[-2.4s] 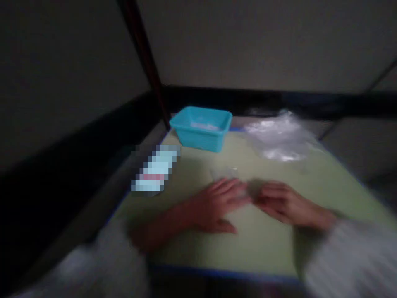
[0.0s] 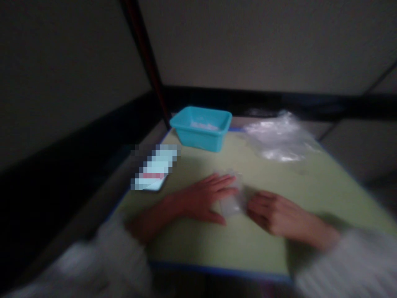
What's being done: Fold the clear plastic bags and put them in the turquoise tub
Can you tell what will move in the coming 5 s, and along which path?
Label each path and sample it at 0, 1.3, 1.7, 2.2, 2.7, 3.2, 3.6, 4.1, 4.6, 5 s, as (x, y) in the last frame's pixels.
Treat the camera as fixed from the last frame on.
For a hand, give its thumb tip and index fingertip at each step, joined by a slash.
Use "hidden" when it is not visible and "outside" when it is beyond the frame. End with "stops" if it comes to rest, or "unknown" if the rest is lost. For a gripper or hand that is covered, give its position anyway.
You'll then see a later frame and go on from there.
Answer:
small folded clear plastic bag: (231, 195) (235, 195) (238, 195) (238, 189) (235, 183) (229, 183) (230, 184) stops
left hand: (226, 228)/(239, 191) (231, 213)/(229, 204) (228, 204)/(229, 204) (227, 194)/(221, 202) (224, 184)/(222, 188) (224, 182)/(221, 176) (223, 180)/(220, 177) (233, 198)/(234, 176) (235, 205)/(232, 179) (232, 207)/(232, 177)
right hand: (249, 214)/(255, 222) (256, 207)/(255, 212) (253, 218)/(244, 204) (249, 198)/(252, 203) (244, 182)/(246, 174) (235, 205)/(230, 181) (235, 210)/(230, 179) (236, 213)/(234, 177) (235, 214)/(232, 177) (237, 210)/(232, 177)

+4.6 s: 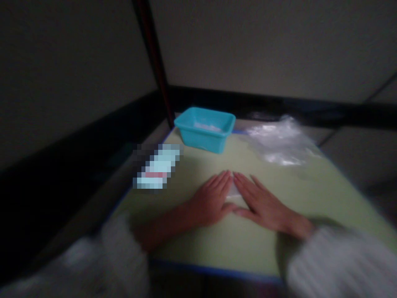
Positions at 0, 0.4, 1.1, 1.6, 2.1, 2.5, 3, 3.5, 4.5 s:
small folded clear plastic bag: (233, 188) (233, 188) (234, 187) (241, 187) (241, 183) (242, 184) (241, 186) (240, 184) (235, 167)
left hand: (236, 207)/(233, 180) (232, 209)/(233, 179) (228, 212)/(236, 181) (232, 198)/(236, 186) (232, 181)/(230, 184) (232, 185)/(231, 169) (235, 190)/(239, 178) (236, 190)/(237, 170) (227, 176)/(225, 157)
right hand: (236, 215)/(234, 179) (238, 211)/(234, 178) (249, 197)/(242, 196) (254, 183)/(255, 189) (249, 184)/(249, 171) (246, 185)/(243, 179) (245, 187)/(241, 180) (246, 186)/(241, 173) (240, 169)/(235, 158)

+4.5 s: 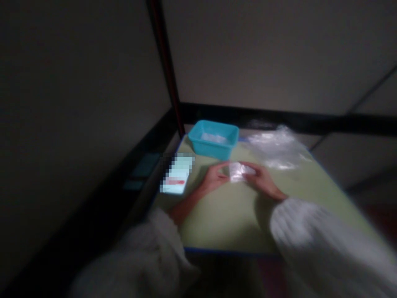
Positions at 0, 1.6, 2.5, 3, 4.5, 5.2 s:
small folded clear plastic bag: (239, 172) (248, 153) (242, 166) (243, 178) (242, 184) (241, 185)
turquoise plastic tub: (213, 139) hidden (250, 165) (255, 180) (254, 184) (254, 184)
right hand: (243, 174)/(239, 165) (255, 149)/(248, 138) (244, 161)/(245, 159) (253, 157)/(251, 159) (242, 194)/(234, 182) (246, 193)/(238, 182)

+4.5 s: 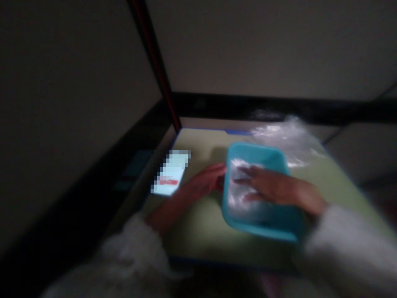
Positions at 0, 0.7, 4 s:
small folded clear plastic bag: (246, 188) (245, 189) (217, 145)
turquoise plastic tub: (261, 190) (261, 190) (214, 145)
left hand: (230, 170)/(234, 172) (229, 169)/(232, 173) outside
right hand: (246, 200)/(236, 185) (251, 199)/(241, 184) (310, 205)/(314, 213)

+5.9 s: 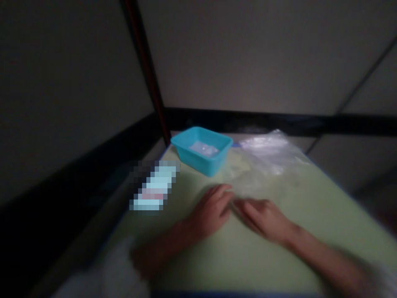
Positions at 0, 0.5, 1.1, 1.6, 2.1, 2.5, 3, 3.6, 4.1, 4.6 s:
clear plastic bag: (257, 184) (258, 208) (243, 219) (246, 225) (245, 224) (242, 224) stops
left hand: (226, 209)/(236, 199) (236, 211)/(231, 213) (226, 198)/(222, 193) (228, 206)/(234, 197) (236, 203)/(233, 197) (243, 220)/(237, 233) (239, 228)/(235, 200) (241, 228)/(234, 198) (231, 212)/(221, 187) (230, 214)/(216, 187)
right hand: (241, 213)/(239, 216) (253, 192)/(255, 196) (254, 188)/(256, 171) (255, 190)/(245, 181) (247, 196)/(236, 188) (247, 198)/(235, 190) (237, 204)/(227, 190) (239, 193)/(235, 177) (239, 191)/(237, 174) (226, 205)/(219, 185)

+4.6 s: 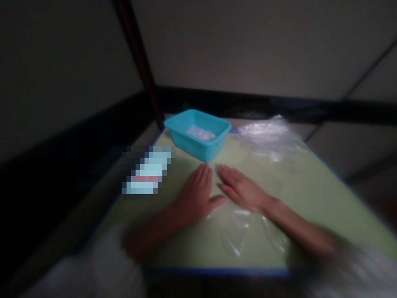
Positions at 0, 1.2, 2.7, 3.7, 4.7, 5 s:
left hand: (226, 199)/(212, 172) (218, 216)/(206, 174) (243, 267)/(246, 202) (252, 297)/(284, 257) (249, 297)/(285, 263) outside/(284, 264)
right hand: (222, 190)/(216, 171) (217, 202)/(212, 176) (241, 179)/(240, 162) (240, 179)/(239, 161) (230, 208)/(218, 182) (229, 215)/(215, 191)

